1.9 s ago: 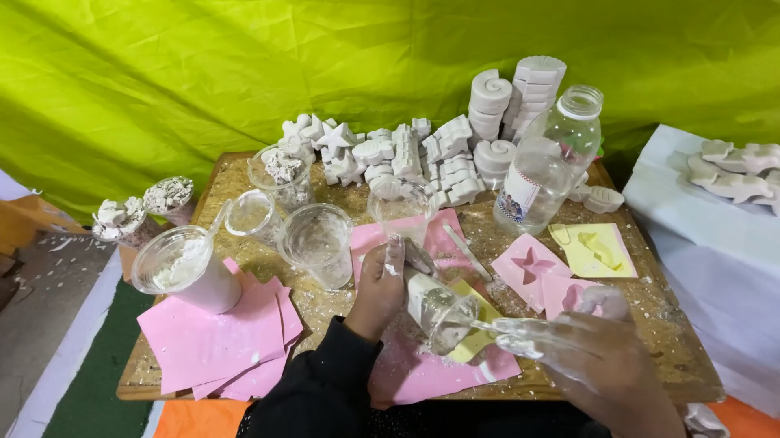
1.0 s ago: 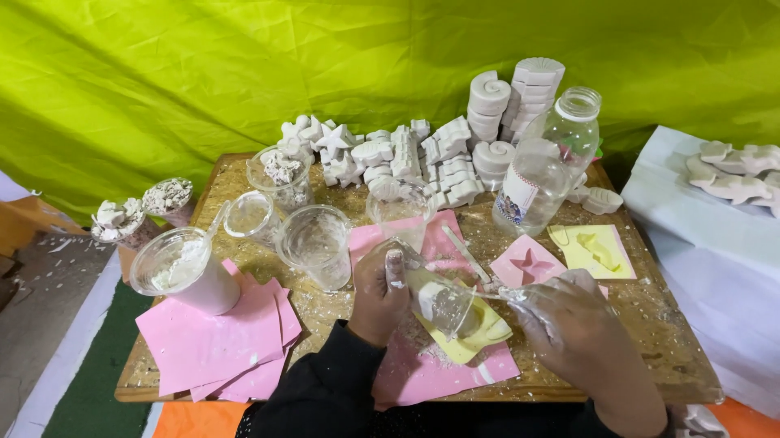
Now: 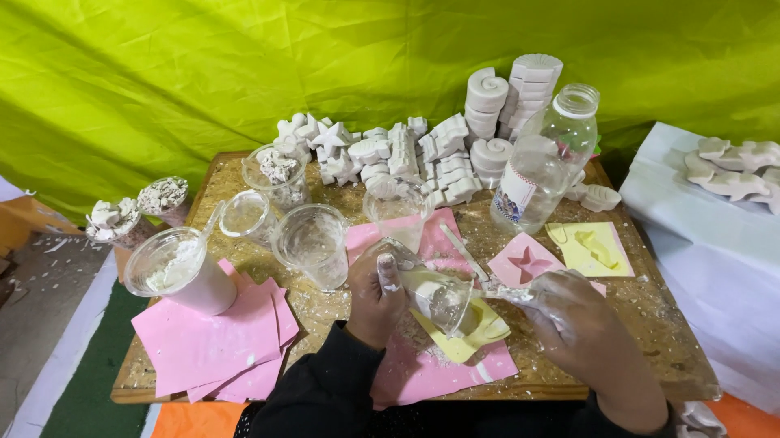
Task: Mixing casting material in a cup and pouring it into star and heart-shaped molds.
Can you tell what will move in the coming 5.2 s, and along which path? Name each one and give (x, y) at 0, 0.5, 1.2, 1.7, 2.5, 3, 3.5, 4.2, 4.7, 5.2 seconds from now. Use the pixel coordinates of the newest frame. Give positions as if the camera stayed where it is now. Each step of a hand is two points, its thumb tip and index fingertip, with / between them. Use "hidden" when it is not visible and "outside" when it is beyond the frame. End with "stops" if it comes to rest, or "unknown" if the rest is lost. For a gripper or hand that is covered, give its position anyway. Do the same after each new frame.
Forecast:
small clear plastic mixing cup: (436, 299) (438, 302) (437, 303) (427, 299) (430, 296) (425, 305) (425, 336) (370, 299) stops
plaster-coated stirring stick: (475, 292) (493, 300) (502, 308) (495, 308) (501, 293) (480, 303) (463, 304) hidden hidden hidden
left hand: (384, 259)/(397, 294) (390, 260)/(412, 273) (389, 263)/(409, 280) (354, 285)/(391, 273) (367, 290)/(382, 279) (411, 321)/(380, 306) (435, 374)/(419, 303) (365, 335)/(309, 302) (401, 359)/(434, 339) (421, 346)/(435, 327)
right hand: (532, 317)/(534, 295) (543, 317)/(546, 294) (554, 321)/(548, 296) (542, 318)/(533, 297) (562, 318)/(576, 289) (501, 325)/(513, 309) (475, 321)/(475, 277) (480, 302)/(485, 266) (496, 323)/(516, 287) (490, 316)/(503, 274)

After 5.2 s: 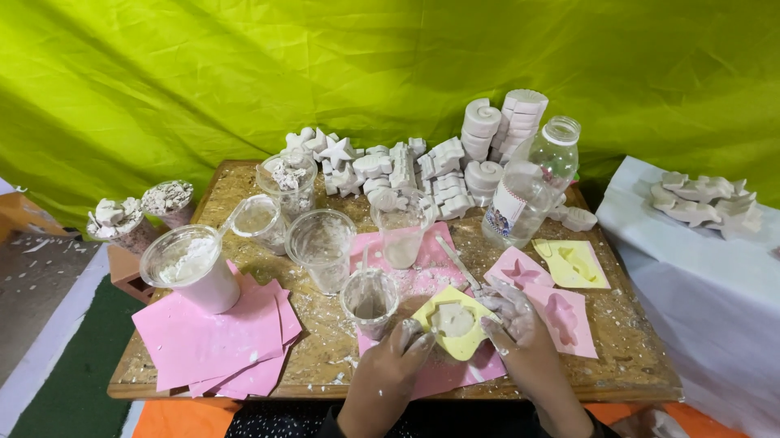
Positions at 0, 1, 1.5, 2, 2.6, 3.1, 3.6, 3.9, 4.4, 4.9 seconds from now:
yellow silicone mold with rounded cavity: (455, 321) (456, 330) (455, 327) (456, 327) (457, 328) (459, 327) (486, 324) (507, 331) (514, 337) (518, 340)
pink silicone mold with elongated cavity: (562, 320) (562, 320) (562, 320) (562, 320) (562, 320) (562, 320) (562, 320) (562, 320) (573, 322) (587, 321)
left hand: (417, 350)/(431, 331) (419, 358)/(433, 346) (413, 355)/(434, 345) (416, 358)/(433, 348) (417, 360)/(436, 344) (420, 356)/(432, 342) (442, 354)/(460, 339) (469, 360)/(489, 344) (478, 366)/(487, 359) (479, 383)/(490, 353)
right hand: (482, 321)/(494, 284) (482, 327)/(482, 294) (485, 328)/(491, 298) (487, 327)/(496, 296) (482, 330)/(489, 304) (486, 327)/(491, 302) (509, 323)/(520, 294) (533, 331)/(549, 305) (580, 350)/(594, 315) (589, 344)/(600, 322)

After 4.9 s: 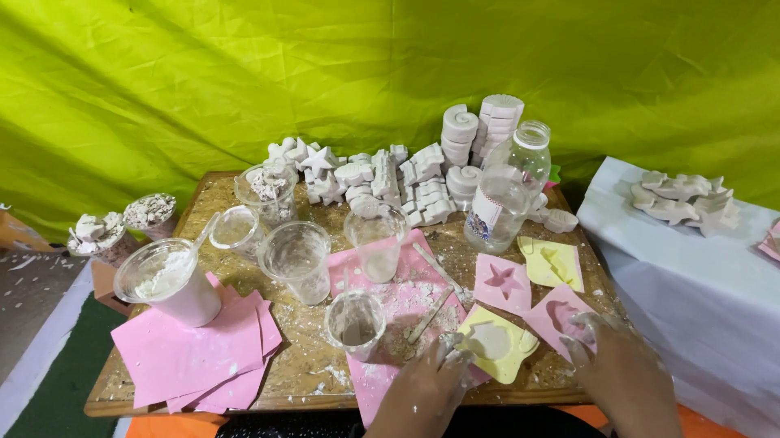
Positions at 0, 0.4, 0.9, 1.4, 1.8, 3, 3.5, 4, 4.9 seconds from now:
yellow silicone mold with rounded cavity: (494, 342) (491, 345) (504, 339) (512, 337) stops
pink silicone mold with elongated cavity: (564, 320) (579, 311) stops
large plastic cup of white powder: (168, 282) (168, 282) (168, 282) (168, 282) (168, 282) (300, 354) (309, 359) (309, 358) (302, 357)
clear plastic spoon: (200, 241) (200, 241) (200, 241) (200, 241) (200, 241) (397, 365) (382, 368) (362, 373) (392, 305)
left hand: (461, 386)/(471, 356) (440, 403)/(441, 381) (424, 417)/(436, 393) (405, 391)/(419, 377) (191, 308)/(119, 305) (311, 388)/(293, 310) (302, 397)/(316, 312) (307, 398)/(310, 315) (297, 391)/(307, 311)
right hand: (570, 343)/(581, 321) (498, 389)/(502, 342) (523, 372)/(531, 378) (560, 363)/(549, 358) (503, 348)/(494, 319) (436, 375)/(433, 318) unknown

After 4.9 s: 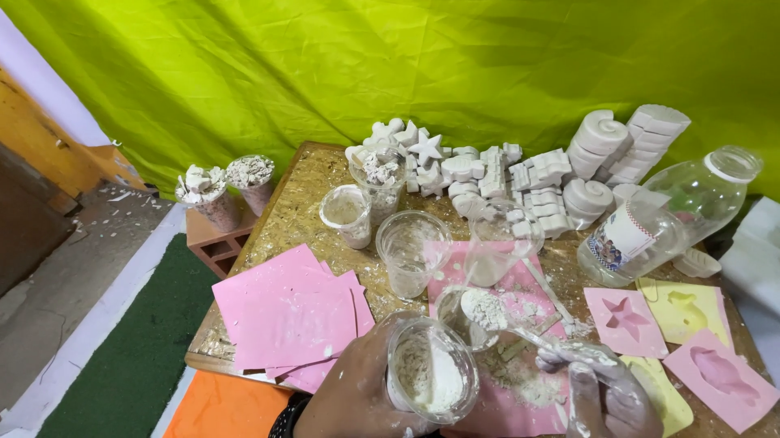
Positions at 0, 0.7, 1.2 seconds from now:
clear plastic spoon: (514, 327) (488, 368) (468, 398)

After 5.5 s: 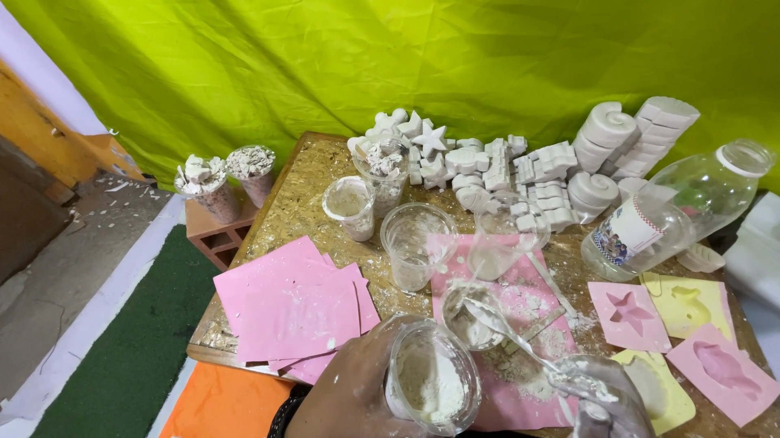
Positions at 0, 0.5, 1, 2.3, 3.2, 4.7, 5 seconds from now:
small clear plastic mixing cup: (472, 316) (472, 316) (472, 316) (462, 320) (459, 320) (467, 332) (469, 336)
clear plastic water bottle: (670, 213) (670, 213) (670, 213) (625, 219) (596, 235) (609, 231) (638, 217)

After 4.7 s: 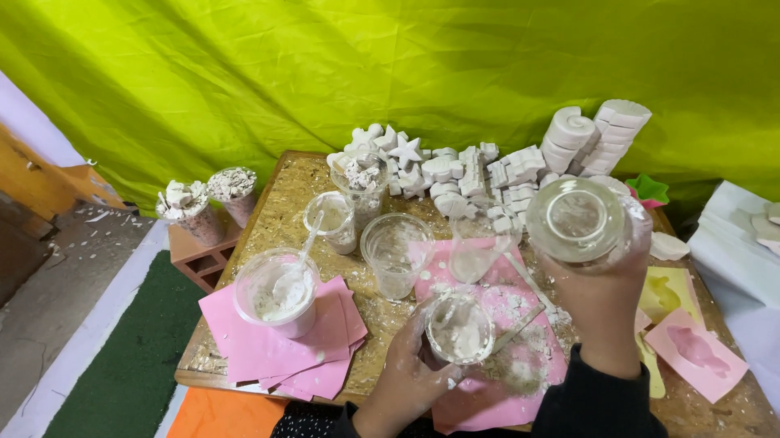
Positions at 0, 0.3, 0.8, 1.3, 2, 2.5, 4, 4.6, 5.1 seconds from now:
plaster-coated stirring stick: (519, 327) (519, 327) (519, 327) (519, 327) (519, 327) (468, 311) (467, 319) (462, 323) (462, 334)
clear plastic water bottle: (578, 223) (603, 208) stops
left hand: (462, 364)/(446, 299) (464, 367)/(443, 301) (474, 377)/(448, 303) (459, 366)/(439, 306) (476, 368)/(456, 304) (470, 365)/(453, 307) (481, 354)/(466, 317) stops
right hand: (535, 248)/(610, 201) (548, 227)/(643, 192) (555, 221)/(660, 200) (560, 219)/(675, 217) (487, 298)/(493, 263) (486, 334)/(481, 298) (484, 336)/(478, 309) (478, 342)/(476, 313) (473, 360)/(470, 331)

